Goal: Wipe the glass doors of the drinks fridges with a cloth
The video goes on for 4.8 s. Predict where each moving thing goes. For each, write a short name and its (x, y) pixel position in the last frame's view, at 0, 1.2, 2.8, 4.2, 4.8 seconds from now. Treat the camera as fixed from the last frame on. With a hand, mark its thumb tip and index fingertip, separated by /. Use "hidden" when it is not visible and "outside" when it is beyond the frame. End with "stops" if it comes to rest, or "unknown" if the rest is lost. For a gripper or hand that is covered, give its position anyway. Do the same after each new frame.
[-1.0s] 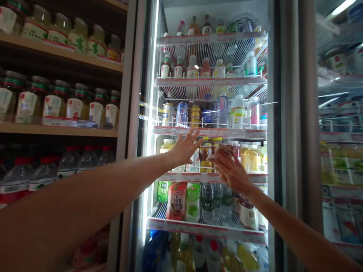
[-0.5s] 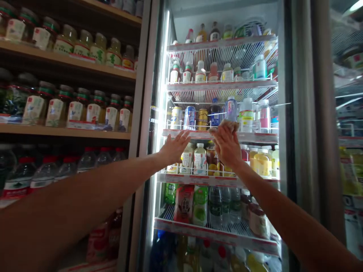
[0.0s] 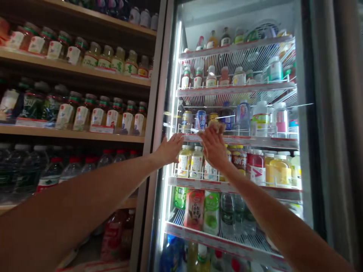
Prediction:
crumpled beige cloth: (215, 128) (288, 144) (226, 165) (192, 121) (219, 152)
left hand: (177, 161)/(184, 139) (228, 172)/(240, 152) (212, 171)/(222, 172) (202, 139)/(201, 122) (212, 169)/(221, 153)
right hand: (204, 150)/(198, 136) (262, 157)/(262, 141) (192, 220)/(171, 206) (232, 155)/(226, 146) (228, 156)/(222, 145)

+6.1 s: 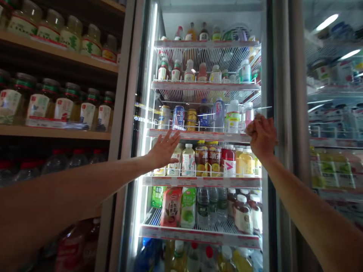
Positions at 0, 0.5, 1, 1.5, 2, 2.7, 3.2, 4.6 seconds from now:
crumpled beige cloth: (256, 126) (256, 149) (266, 178) (228, 163) (207, 170) (180, 166) (149, 171) (244, 130)
left hand: (177, 160)/(180, 138) (176, 166)/(182, 141) (174, 170)/(181, 147) (174, 173)/(181, 149) (169, 178)/(179, 154) (135, 177)/(148, 154) (127, 175)/(141, 154) unknown
right hand: (253, 131)/(251, 121) (253, 154)/(257, 141) (263, 182)/(270, 167) (223, 173)/(220, 160) (204, 175)/(197, 163) (174, 173)/(167, 164) (143, 180)/(134, 172) (244, 134)/(245, 122)

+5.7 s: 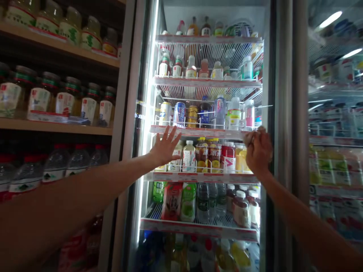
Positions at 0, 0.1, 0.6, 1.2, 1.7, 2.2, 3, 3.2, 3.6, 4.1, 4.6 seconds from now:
crumpled beige cloth: (233, 154) (232, 157) (217, 179) (215, 170) (211, 161) (242, 165) (232, 178) (263, 174) (247, 170) (175, 199) (153, 194)
left hand: (180, 157)/(181, 133) (179, 161)/(181, 136) (177, 167)/(181, 143) (174, 175)/(181, 150) (173, 183)/(181, 157) (174, 187)/(180, 161) (189, 181)/(199, 158) (185, 185)/(198, 164) (176, 183)/(190, 167) (145, 190)/(163, 169) (125, 189)/(141, 167)

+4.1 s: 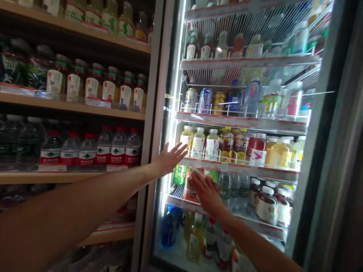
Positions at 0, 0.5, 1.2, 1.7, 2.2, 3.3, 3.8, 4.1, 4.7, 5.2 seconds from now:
crumpled beige cloth: (199, 181) (179, 174) (187, 176) (245, 158) (322, 124) (277, 99) (230, 115) (241, 121) (235, 141) (224, 152)
left hand: (172, 170)/(188, 153) (156, 166)/(168, 149) (168, 155)/(179, 137) (197, 160)/(211, 139) (202, 135)/(206, 114) (198, 131)/(199, 109) (224, 132)/(238, 120) (241, 131)/(243, 118) (227, 150)/(237, 141) (216, 150)/(228, 147)
right hand: (202, 182)/(192, 172) (173, 175)/(163, 170) (188, 179)/(179, 173) (251, 167)/(247, 156) (294, 131)/(312, 119) (264, 112)/(268, 98) (233, 124)/(233, 109) (259, 125)/(264, 109) (264, 132)/(265, 117) (266, 133)/(264, 119)

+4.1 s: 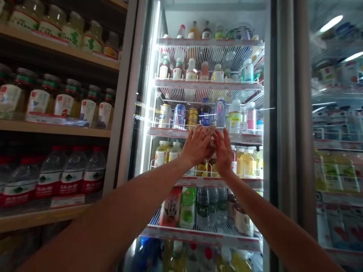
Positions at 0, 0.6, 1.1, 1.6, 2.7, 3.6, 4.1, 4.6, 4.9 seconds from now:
crumpled beige cloth: (209, 138) (206, 156) (197, 168) (191, 159) (189, 146) (223, 128) (251, 149) (262, 181) (245, 148)
left hand: (211, 147)/(211, 135) (200, 166)/(208, 157) (189, 167)/(200, 163) (182, 160)/(192, 158) (185, 157)/(194, 144) (174, 153)/(174, 128) (173, 154)/(174, 129) (175, 159)/(176, 136) (175, 175)/(180, 150)
right hand: (223, 142)/(225, 127) (229, 147)/(228, 134) (230, 148)/(228, 135) (230, 148)/(227, 136) (209, 153)/(204, 141) (221, 137)/(221, 125) (241, 157)/(246, 146) (251, 188)/(256, 172) (233, 164)/(235, 151)

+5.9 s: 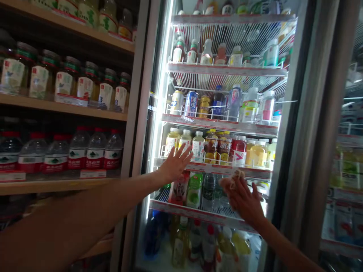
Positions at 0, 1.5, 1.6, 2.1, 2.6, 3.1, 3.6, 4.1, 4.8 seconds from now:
crumpled beige cloth: (234, 184) (255, 172) (225, 187) (208, 160) (186, 172) (180, 143) (184, 133) (208, 116) (247, 89)
left hand: (183, 175)/(192, 154) (190, 180)/(203, 170) (187, 181)/(199, 170) (169, 178)/(183, 161) (158, 177)/(172, 159) (150, 168)/(161, 148) (156, 153)/(164, 132) (179, 131)/(179, 108) (173, 127)/(171, 104)
right hand: (233, 188)/(227, 180) (242, 187)/(245, 175) (224, 192)/(221, 182) (205, 180)/(200, 172) (188, 182)/(183, 174) (177, 161)/(173, 153) (186, 141)/(184, 132) unknown

